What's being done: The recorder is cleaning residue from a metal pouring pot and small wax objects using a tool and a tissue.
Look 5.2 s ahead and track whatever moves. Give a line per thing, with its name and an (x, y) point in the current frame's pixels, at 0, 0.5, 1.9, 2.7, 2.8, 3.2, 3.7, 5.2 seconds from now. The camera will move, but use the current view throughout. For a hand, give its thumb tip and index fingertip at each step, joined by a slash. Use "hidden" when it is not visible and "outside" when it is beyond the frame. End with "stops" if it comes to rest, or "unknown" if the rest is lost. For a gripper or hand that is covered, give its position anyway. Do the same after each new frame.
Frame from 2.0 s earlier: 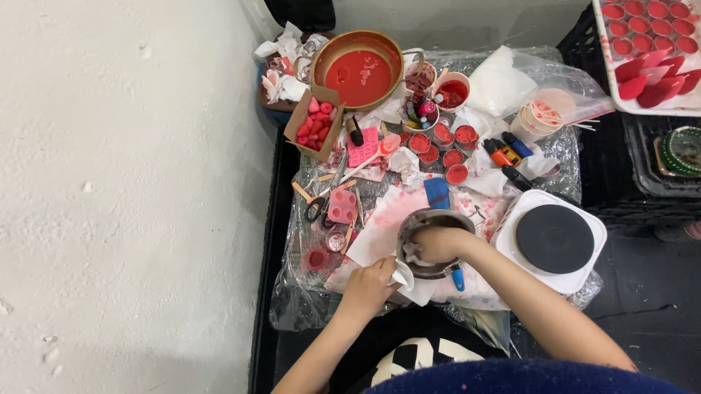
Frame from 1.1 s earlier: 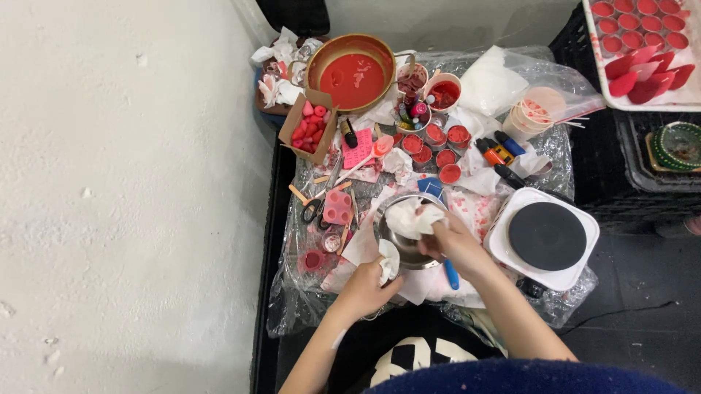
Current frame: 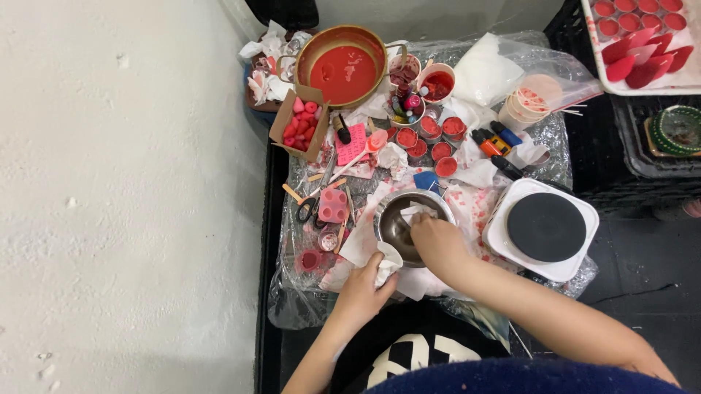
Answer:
crumpled stained white tissue: (417, 214) (388, 218) (381, 227) (391, 198) (394, 196) (429, 201) (417, 247) (419, 221)
folded white tissue: (387, 264) (384, 261) (381, 261) (384, 257) (382, 258) (377, 255) (360, 237) (363, 230)
left hand: (397, 276)/(387, 261) (388, 282)/(382, 256) (387, 280)/(383, 253) (389, 278)/(382, 255) (387, 278)/(380, 254) (392, 272)/(381, 248) (365, 246)/(348, 221) (399, 267)/(382, 264)
right hand: (425, 233)/(426, 224) (398, 216)/(395, 209) (394, 239)/(386, 227) (400, 210)/(395, 191) (405, 199)/(398, 184) (438, 201)/(446, 186) (428, 251)/(416, 239) (436, 228)/(435, 218)

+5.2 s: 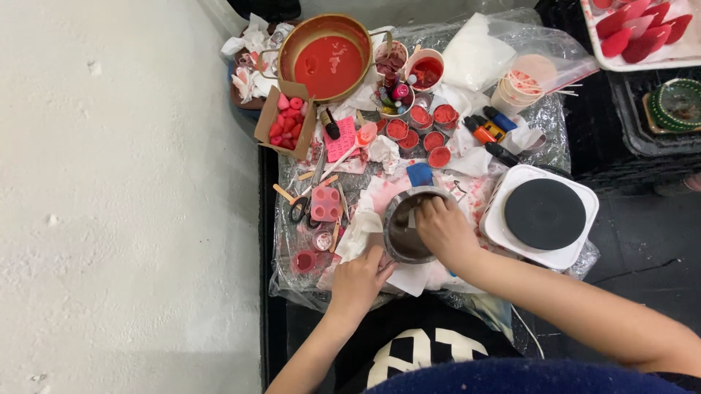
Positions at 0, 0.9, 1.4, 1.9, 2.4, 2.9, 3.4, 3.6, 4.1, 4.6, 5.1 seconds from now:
metal pouring pot: (419, 224) (425, 225) (411, 222) (406, 223) (415, 226) (416, 225) (416, 227) (416, 226) (411, 217) (408, 223) (403, 222)
crumpled stained white tissue: (414, 217) (402, 232) (421, 228) (439, 225) (415, 217) (409, 233) (395, 232) (396, 232) (399, 234) (454, 191) (430, 218)
left hand: (396, 266)/(378, 263) (397, 263)/(382, 259) (389, 262)/(374, 255) (387, 263)/(373, 257) (393, 267)/(376, 259) (392, 264)/(374, 261) (387, 262)/(369, 257) (388, 261)/(370, 255) (390, 258)/(375, 253) (377, 252)/(361, 228) (365, 244)/(362, 218)
right hand: (431, 224)/(430, 213) (403, 232)/(409, 223) (420, 229)/(410, 223) (434, 233)/(432, 209) (428, 224)/(419, 216) (421, 238)/(418, 234) (392, 233)/(391, 222) (389, 237)/(390, 229) (401, 242)/(406, 237) (441, 206)/(454, 180) (435, 229)/(434, 212)

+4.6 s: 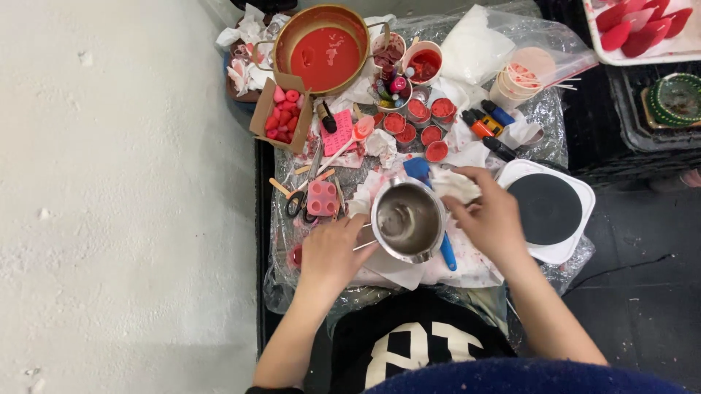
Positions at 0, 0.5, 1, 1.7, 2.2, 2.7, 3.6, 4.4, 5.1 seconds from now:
crumpled stained white tissue: (455, 186) (431, 214) (407, 218) (391, 231) (407, 212) (382, 215) (403, 200) (385, 222) (414, 218)
left hand: (377, 248)/(361, 224) (366, 240)/(363, 214) (367, 247)/(360, 222) (384, 267)/(371, 244) (391, 264)/(368, 232) (385, 255)/(363, 208) (393, 260)/(365, 217) (391, 256)/(362, 213) (393, 254)/(368, 216)
right hand: (442, 201)/(455, 175) (436, 224)/(435, 207) (425, 220)/(415, 205) (396, 226)/(399, 218) (406, 231)/(414, 214) (392, 231)/(382, 208) (418, 204)/(418, 199) (394, 228)/(378, 220) (417, 233)/(419, 235)

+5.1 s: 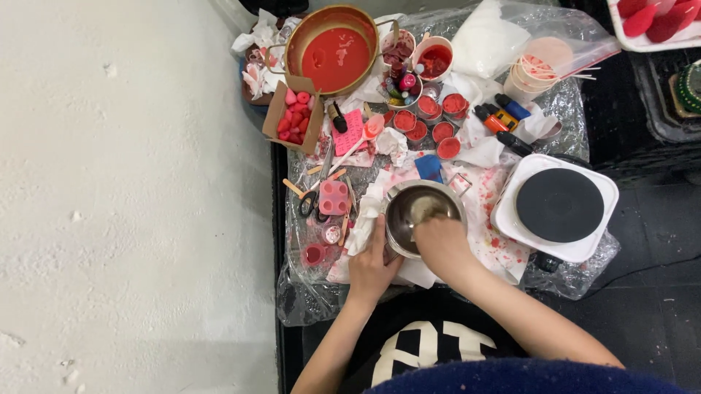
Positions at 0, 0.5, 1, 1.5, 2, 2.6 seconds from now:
metal pouring pot: (424, 219) (429, 221) (418, 225) (426, 226) (427, 236) (430, 231)
crumpled stained white tissue: (423, 219) (406, 236) (487, 209) (426, 211) (431, 251) (431, 219)
left hand: (402, 255)/(376, 217) (407, 261)/(384, 219) (408, 269)/(367, 209) (413, 271)/(385, 219) (411, 274)/(390, 225) (414, 272)/(391, 224)
right hand: (426, 234)/(427, 236) (405, 238)/(402, 231) (477, 204)/(479, 193) (434, 229)/(427, 220) (422, 246)/(419, 245) (445, 230)/(434, 213)

